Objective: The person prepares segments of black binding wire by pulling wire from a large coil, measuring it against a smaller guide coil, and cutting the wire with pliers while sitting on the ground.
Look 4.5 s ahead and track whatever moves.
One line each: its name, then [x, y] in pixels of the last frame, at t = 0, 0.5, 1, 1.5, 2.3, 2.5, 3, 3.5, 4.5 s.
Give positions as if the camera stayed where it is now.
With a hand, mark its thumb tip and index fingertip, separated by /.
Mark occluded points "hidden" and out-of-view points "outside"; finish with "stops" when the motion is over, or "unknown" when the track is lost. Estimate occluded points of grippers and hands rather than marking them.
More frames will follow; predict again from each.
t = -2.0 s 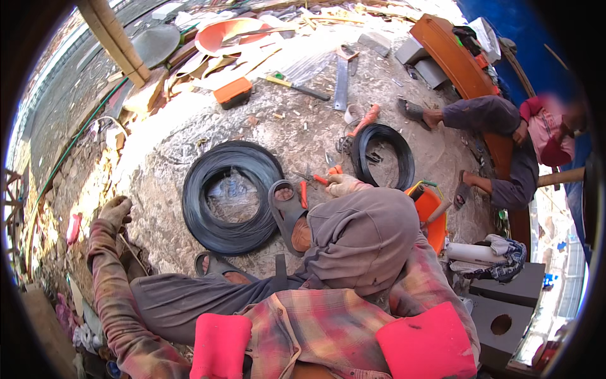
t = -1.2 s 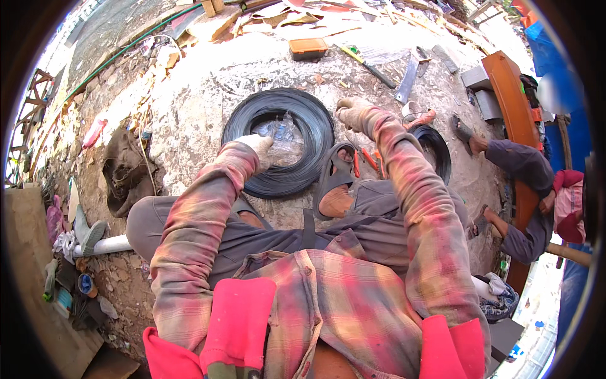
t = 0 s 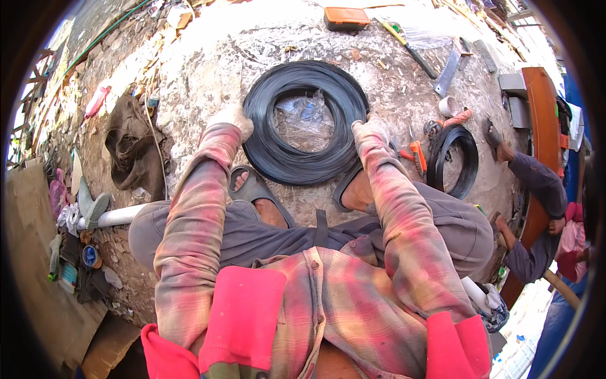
left hand: [247, 120]/[239, 111] [247, 148]/[242, 139] [254, 134]/[247, 127] [257, 134]/[253, 120] [349, 149]/[337, 124] [367, 157]/[352, 123] [358, 154]/[356, 143] [353, 143]/[351, 135] [354, 139]/[351, 132]
right hand: [357, 121]/[371, 117] [356, 122]/[374, 117] [351, 126]/[371, 114] [356, 120]/[373, 111] [352, 116]/[368, 105] [351, 115]/[362, 110] [373, 116]/[374, 112] [348, 138]/[343, 133] [425, 159]/[439, 157]

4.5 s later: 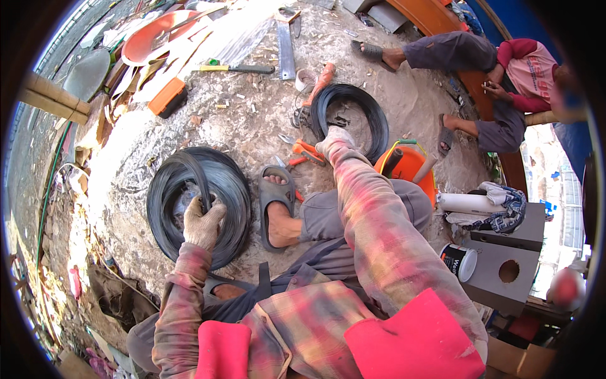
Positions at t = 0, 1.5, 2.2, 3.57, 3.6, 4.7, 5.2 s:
left hand: [222, 205]/[219, 200] [190, 206]/[187, 200] [203, 205]/[199, 198] [233, 224]/[221, 216] [232, 226]/[220, 218] [235, 208]/[224, 213] [221, 219]/[217, 222]
right hand: [320, 145]/[334, 129] [239, 197]/[241, 202] [252, 194]/[245, 199] [258, 187]/[255, 196] [256, 187]/[254, 198] [256, 194]/[248, 204] [260, 190]/[244, 200]

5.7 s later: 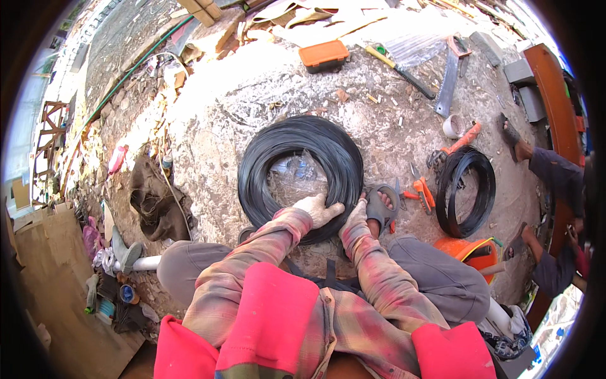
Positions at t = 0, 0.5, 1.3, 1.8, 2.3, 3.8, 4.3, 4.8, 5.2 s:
thin strand of black wire: hidden hidden hidden hidden [156, 161] [206, 189] [145, 250] [183, 230] [217, 213]
left hand: [342, 207]/[320, 197] [348, 203]/[338, 198] [132, 253]/[123, 231] [186, 242]/[187, 256] [131, 167]/[133, 158] [130, 147]/[135, 151] [21, 220]/[25, 224] unknown
right hand: [363, 194]/[343, 190] [373, 186]/[360, 189] [487, 102]/[486, 103] [473, 154]/[471, 154] [181, 121]/[122, 96] [290, 212]/[308, 206] [293, 224]/[306, 211] [297, 187]/[302, 180] [333, 210]/[338, 215]

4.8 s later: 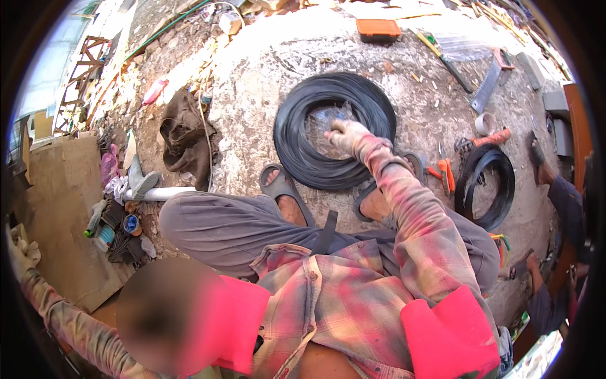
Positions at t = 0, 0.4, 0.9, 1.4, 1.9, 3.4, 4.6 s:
thin strand of black wire: [214, 138] [252, 130] [288, 135] [286, 131] [210, 60] hidden outside
right hand: [330, 133]/[336, 130] [361, 159]/[364, 166] [356, 187]/[365, 190] [343, 178]/[350, 176] [294, 98]/[286, 92] [535, 189]/[533, 189] outside

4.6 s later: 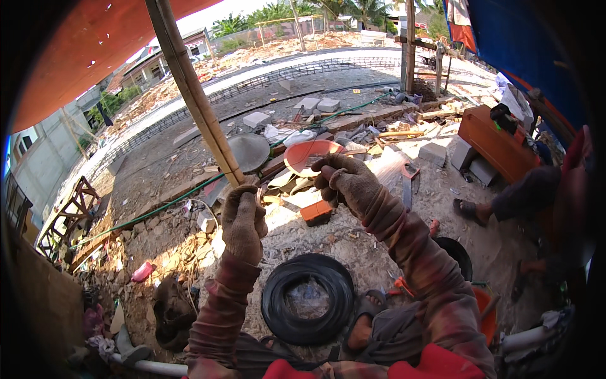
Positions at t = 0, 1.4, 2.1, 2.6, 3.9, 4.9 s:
thin strand of black wire: [289, 180] [319, 224] [314, 210] [289, 197] [244, 230] [256, 264]
left hand: [250, 195]/[255, 189] [310, 240]/[320, 230] [306, 223]/[311, 216] [275, 201]/[285, 193] [197, 188]/[209, 187] [143, 259]/[144, 257]
right hand: [326, 170]/[317, 167] [338, 224]/[324, 224] [326, 216]/[315, 206] [296, 210]/[286, 195] [255, 258]/[249, 244] [379, 236]/[376, 241]

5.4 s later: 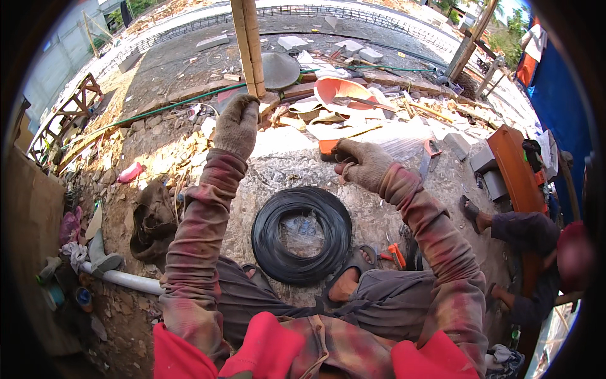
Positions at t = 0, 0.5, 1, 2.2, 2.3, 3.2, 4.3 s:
thin strand of black wire: [298, 128] [245, 160] [318, 131] [316, 131] [314, 128] [230, 171] [279, 168]
left hand: [254, 105]/[257, 104] [135, 130]/[139, 129] [248, 116]/[251, 118] [295, 126]/[301, 126] [291, 111]/[299, 113] [157, 100]/[164, 106] [257, 105]/[255, 96]
right hand: [339, 169]/[338, 156] [352, 207]/[346, 206] [388, 160]/[385, 159] [315, 152]/[323, 127] [312, 159]/[316, 136] [275, 216]/[265, 220] [305, 209]/[295, 203]

